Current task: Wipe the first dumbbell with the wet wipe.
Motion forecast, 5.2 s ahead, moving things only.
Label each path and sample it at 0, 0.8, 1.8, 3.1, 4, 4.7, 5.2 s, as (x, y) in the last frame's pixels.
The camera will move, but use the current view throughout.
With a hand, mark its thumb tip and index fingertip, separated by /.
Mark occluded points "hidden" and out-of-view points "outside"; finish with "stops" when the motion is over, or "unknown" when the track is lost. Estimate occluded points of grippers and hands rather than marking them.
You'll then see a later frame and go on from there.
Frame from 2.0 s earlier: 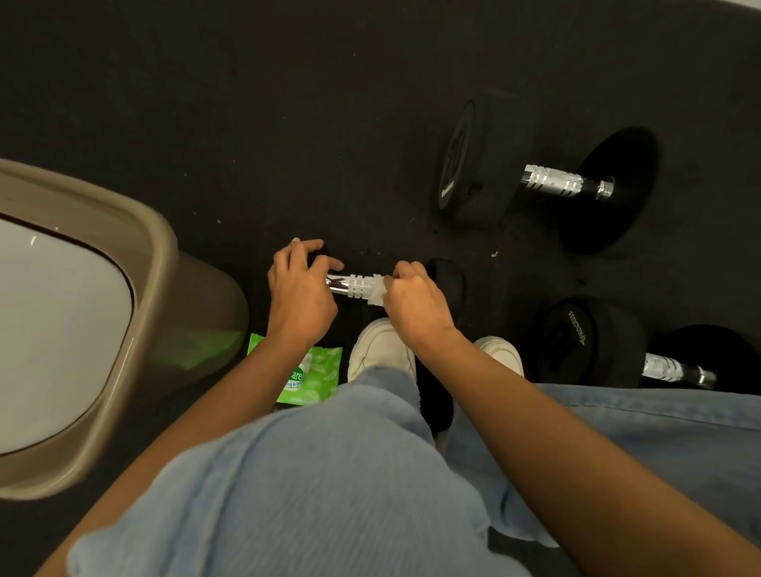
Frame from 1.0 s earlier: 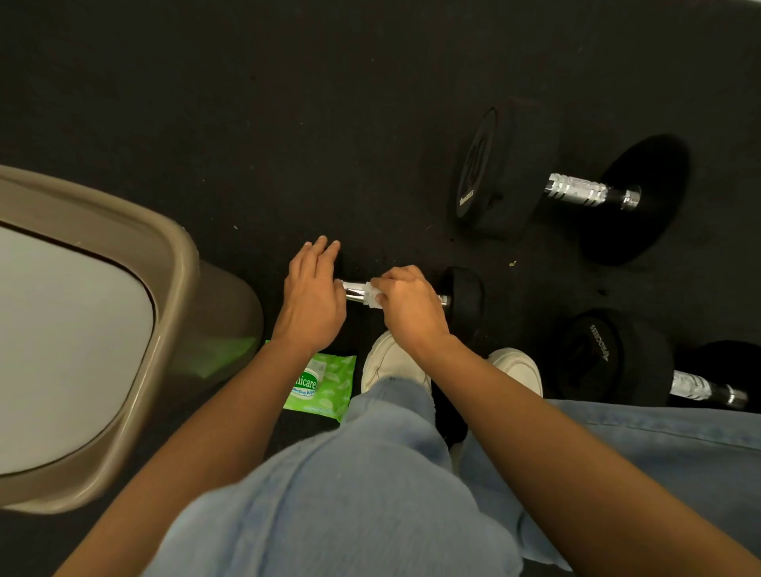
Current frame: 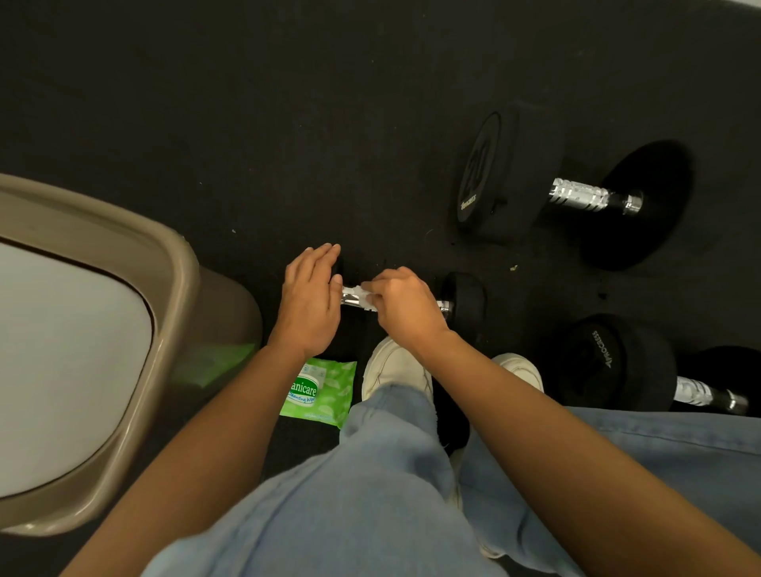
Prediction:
white wet wipe: (367, 299) (349, 310) (389, 303) (384, 303) (354, 307) (371, 308) (409, 268)
left hand: (335, 274)/(334, 244) (337, 266)/(340, 249) (339, 263)/(343, 246) (339, 272)/(341, 252) (340, 270)/(341, 250) (340, 271)/(341, 247) (397, 271)/(397, 238)
right hand: (372, 292)/(360, 276) (364, 311)/(350, 302) (403, 309)/(388, 285) (395, 309)/(386, 288) (366, 304)/(350, 292) (384, 307)/(362, 294) (418, 262)/(407, 241)

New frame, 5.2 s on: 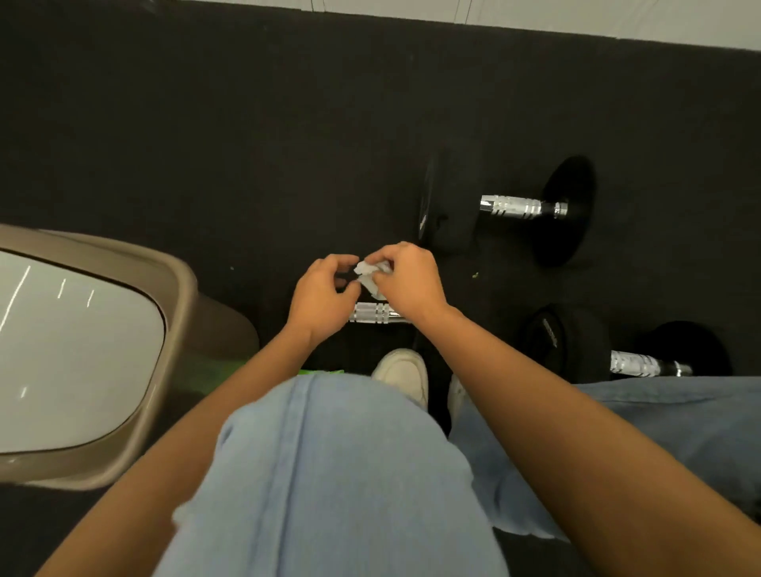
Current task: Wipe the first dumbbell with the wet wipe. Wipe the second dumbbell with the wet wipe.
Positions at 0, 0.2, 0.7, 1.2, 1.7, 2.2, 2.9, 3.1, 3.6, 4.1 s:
white wet wipe: (370, 277) (395, 261) (454, 228) (644, 262) (641, 311) (616, 331) (600, 347) stops
left hand: (359, 280)/(358, 254) (392, 266)/(388, 241) (455, 226)/(445, 203) (646, 262)/(629, 242) (623, 318)/(622, 297) (607, 315)/(605, 297) (605, 307)/(601, 305) (604, 307)/(602, 306) (604, 307)/(603, 306) (604, 306)/(601, 299)
right hand: (376, 271)/(366, 256) (392, 248)/(388, 236) (446, 212)/(439, 205) (634, 250)/(627, 240) (635, 309)/(626, 292) (633, 329)/(614, 316) (608, 345)/(593, 335) (620, 348)/(599, 334) (622, 346)/(598, 338) (617, 351)/(592, 337)

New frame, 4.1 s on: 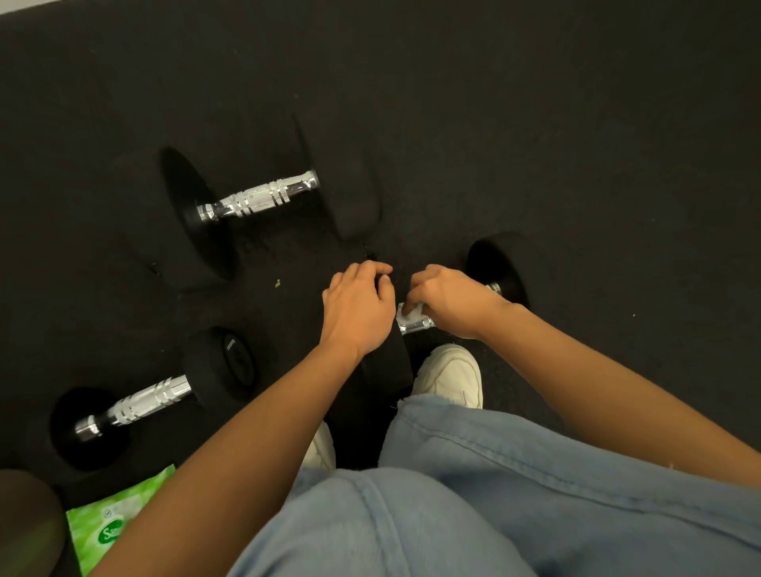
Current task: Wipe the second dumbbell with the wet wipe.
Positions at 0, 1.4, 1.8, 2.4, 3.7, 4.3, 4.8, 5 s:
white wet wipe: (410, 314) (423, 318) (425, 318) (407, 314) (439, 277) (421, 327) (435, 323) (422, 328)
left hand: (383, 274)/(387, 263) (382, 271)/(386, 260) (381, 271)/(385, 261) (381, 269)/(386, 260) (444, 282)/(441, 256) (405, 324)/(417, 297) (422, 312)/(429, 298) (416, 308)/(416, 297)
right hand: (424, 310)/(399, 304) (441, 315)/(416, 310) (441, 315)/(414, 306) (426, 313)/(399, 305) (446, 262)/(435, 270) (491, 268)/(480, 245) (506, 265)/(499, 243) (509, 265)/(500, 244)

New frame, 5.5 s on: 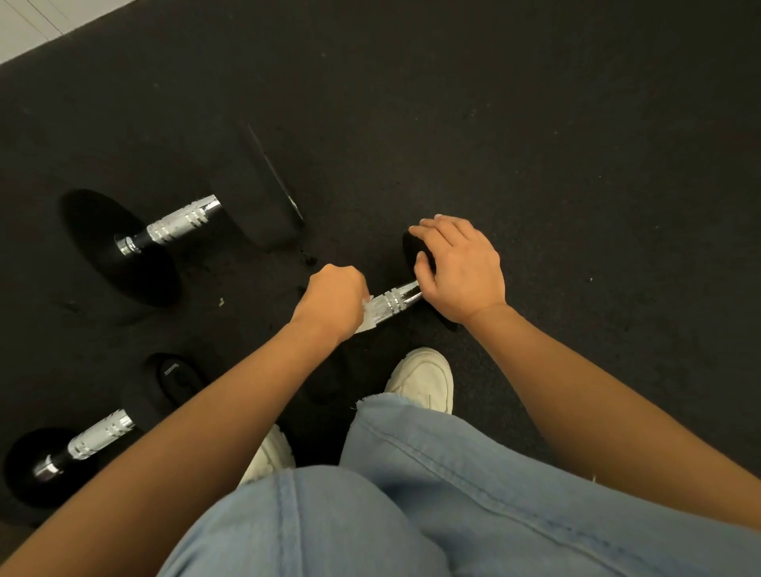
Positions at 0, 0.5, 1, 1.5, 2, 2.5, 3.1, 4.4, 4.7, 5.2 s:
white wet wipe: (367, 316) (381, 311) (388, 305) (392, 308) (391, 306) (391, 304) (357, 316) (376, 317) (383, 312) (383, 306)
left hand: (354, 307)/(362, 294) (370, 302)/(380, 283) (378, 302)/(384, 277) (390, 302)/(393, 278) (387, 306)/(391, 285) (386, 305)/(386, 280) (340, 309)/(357, 297) (368, 322)/(372, 298) (378, 312)/(383, 291) (375, 299)/(379, 280)

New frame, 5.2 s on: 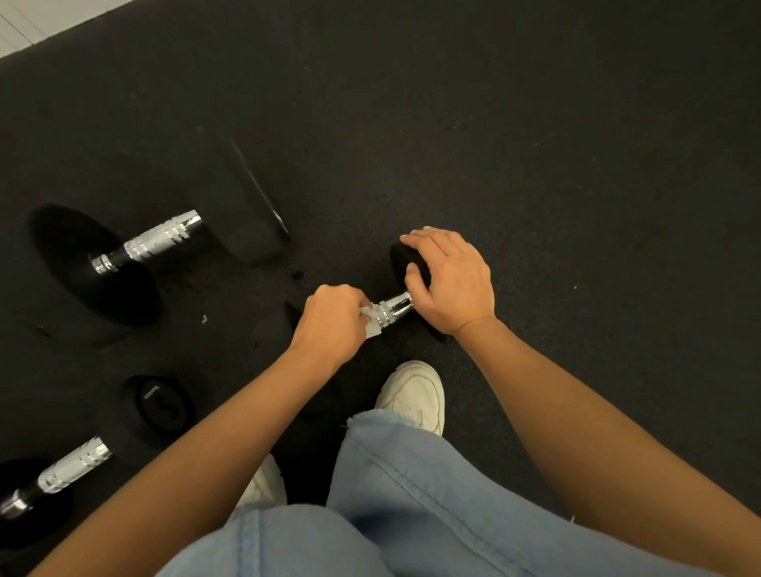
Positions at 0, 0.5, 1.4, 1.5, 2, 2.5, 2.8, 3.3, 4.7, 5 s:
white wet wipe: (372, 320) (381, 311) (385, 317) (385, 316) (389, 308) (393, 303) (388, 306) (393, 309) (406, 300) (403, 312)
left hand: (364, 313)/(368, 293) (371, 308)/(373, 284) (389, 311)/(385, 298) (390, 310)/(385, 297) (392, 299)/(391, 282) (388, 296)/(397, 279) (384, 297)/(399, 281) (386, 309)/(407, 281) (404, 321)/(419, 299) (397, 318)/(417, 294)
right hand: (410, 263)/(407, 238) (415, 259)/(411, 239) (411, 257)/(410, 237) (411, 256)/(410, 237) (412, 258)/(412, 238) (424, 250)/(423, 224) (423, 249)/(418, 234) stops

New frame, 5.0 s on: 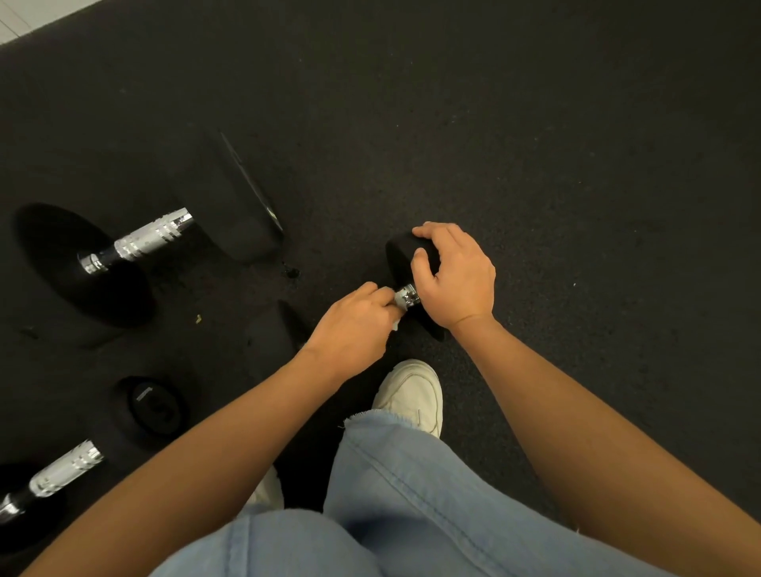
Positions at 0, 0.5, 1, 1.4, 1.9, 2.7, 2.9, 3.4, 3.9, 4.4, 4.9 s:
white wet wipe: (398, 310) (387, 301) (404, 299) (405, 296) (394, 303) (340, 288) (350, 293) (375, 307) (369, 301) (315, 337) (314, 339)
left hand: (392, 317)/(413, 293) (383, 288)/(395, 274) (395, 311)/(407, 282) (403, 323)/(420, 296) (395, 327)/(410, 305) (328, 284)/(328, 269) (316, 290)/(316, 263) (287, 311)/(277, 279) (278, 308)/(275, 277) stops
right hand: (419, 247)/(416, 230) (418, 247)/(414, 230) (417, 247)/(415, 229) (417, 245)/(414, 229) (418, 247)/(414, 229) (330, 290)/(325, 268) (347, 289)/(334, 269) (396, 308)/(382, 290) (385, 310)/(375, 293) (322, 336)/(307, 326) (322, 336)/(304, 323)

